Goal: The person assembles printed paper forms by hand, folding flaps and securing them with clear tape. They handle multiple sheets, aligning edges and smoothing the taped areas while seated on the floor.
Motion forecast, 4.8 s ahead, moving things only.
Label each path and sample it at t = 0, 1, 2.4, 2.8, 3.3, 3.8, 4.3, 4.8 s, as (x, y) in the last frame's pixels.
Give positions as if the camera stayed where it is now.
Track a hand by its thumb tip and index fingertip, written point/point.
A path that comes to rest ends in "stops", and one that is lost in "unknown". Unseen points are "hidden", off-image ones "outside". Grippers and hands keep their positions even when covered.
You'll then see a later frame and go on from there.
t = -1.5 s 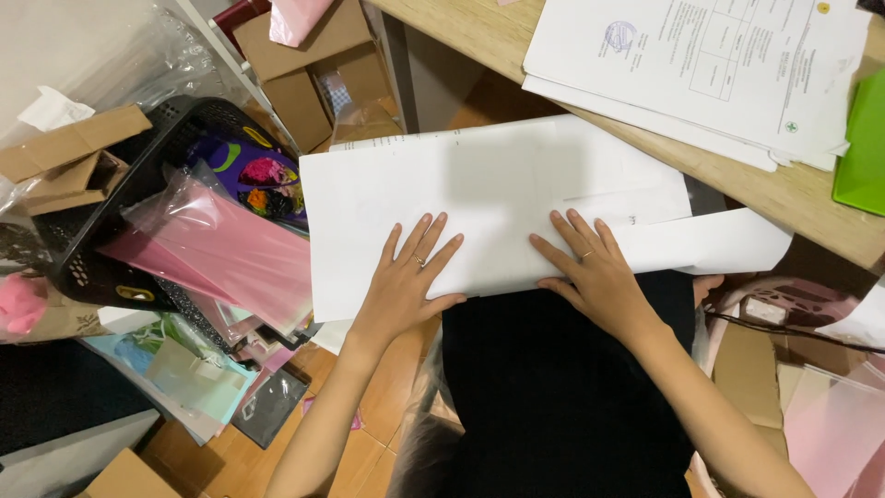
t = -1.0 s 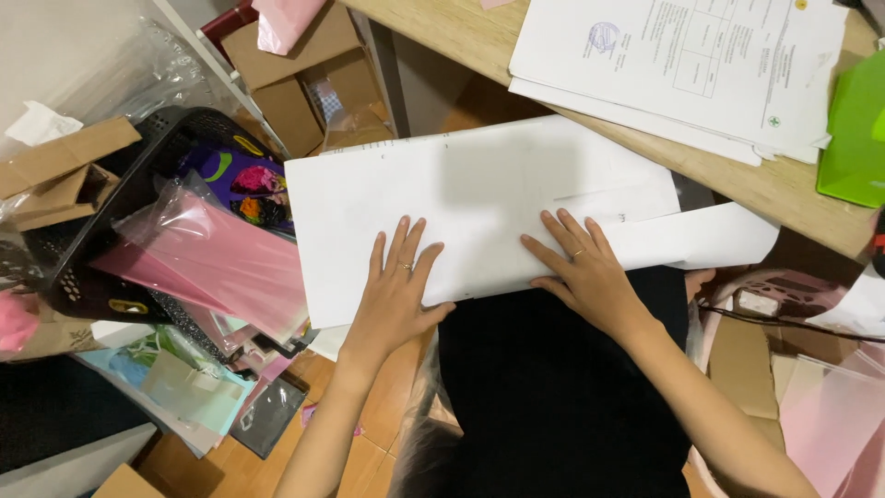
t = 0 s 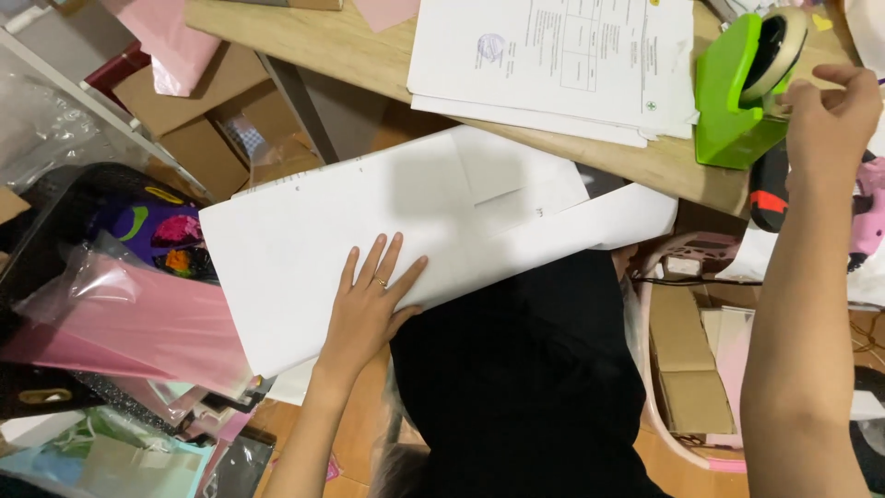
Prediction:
white taped-together paper sheets: (422, 241) (422, 240) (415, 227) (410, 226) stops
strip of clear tape: hidden (778, 131) (408, 313) (393, 321) (374, 328) (372, 329) (373, 327) (376, 323)
left hand: (419, 304)/(425, 258) (418, 303)/(425, 256) (405, 318)/(410, 271) (358, 331)/(382, 287) (352, 329)/(385, 286) (361, 341)/(384, 288) (361, 328)/(382, 288) (360, 328)/(382, 288)
right hand: (801, 86)/(817, 73) (776, 144)/(790, 146) (415, 309)/(413, 305) (409, 320)/(409, 315) (384, 328)/(388, 324) (384, 325)/(389, 322) (386, 325)/(393, 323) (385, 324)/(397, 318)

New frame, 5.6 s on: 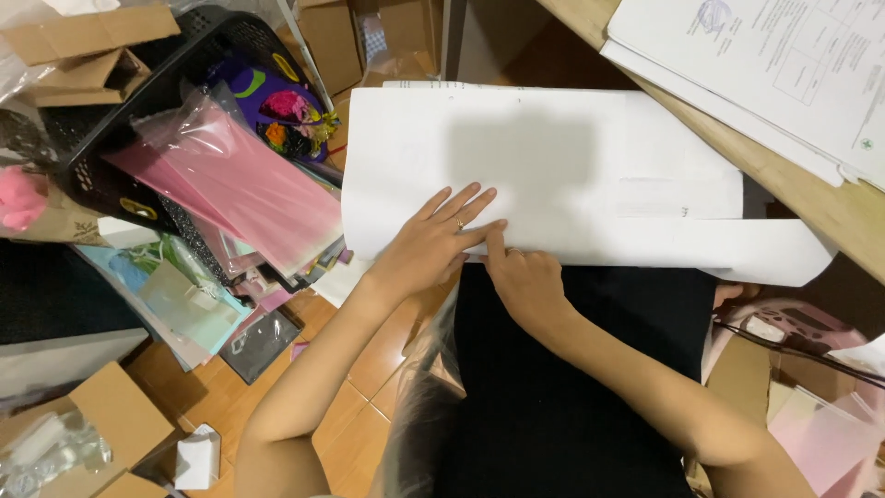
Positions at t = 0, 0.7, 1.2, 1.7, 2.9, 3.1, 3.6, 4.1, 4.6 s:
white taped-together paper sheets: (556, 177) (557, 180) (566, 180) (559, 155) (557, 189) (555, 199) (546, 218) (551, 216) (537, 212)
left hand: (462, 257)/(494, 230) (465, 256)/(502, 223) (532, 210)/(530, 170) (545, 131)/(537, 89) (526, 165)/(495, 126) (524, 176)/(489, 138) (515, 185)/(474, 145) (512, 181)/(473, 141) (517, 179)/(484, 138)
right hand: (490, 255)/(500, 234) (542, 256)/(552, 253) (543, 234)/(556, 188) (551, 137)/(571, 99) (543, 135)/(553, 107) (537, 141)/(545, 115) (526, 141)/(531, 133) (525, 129)/(534, 133) outside

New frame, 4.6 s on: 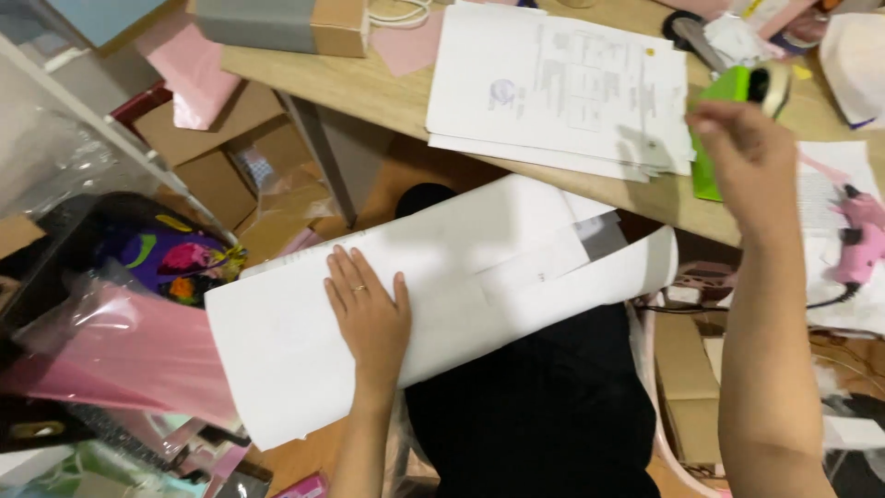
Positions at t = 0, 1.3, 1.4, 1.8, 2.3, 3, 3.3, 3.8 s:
strip of clear tape: hidden (764, 183) (751, 200) (553, 170) (305, 241) (313, 252) (318, 253) (321, 251)
left hand: (397, 274)/(353, 251) (397, 277)/(376, 250) (397, 279)/(375, 252) (384, 286)/(370, 251) (392, 283)/(341, 261) (394, 284)/(327, 262) stops
right hand: (699, 129)/(692, 110) (757, 195)/(765, 201) (757, 206)/(764, 210) (558, 173)/(563, 170) (305, 235)/(296, 232) (314, 246)/(310, 246) (318, 248)/(313, 246) (319, 251)/(313, 231)

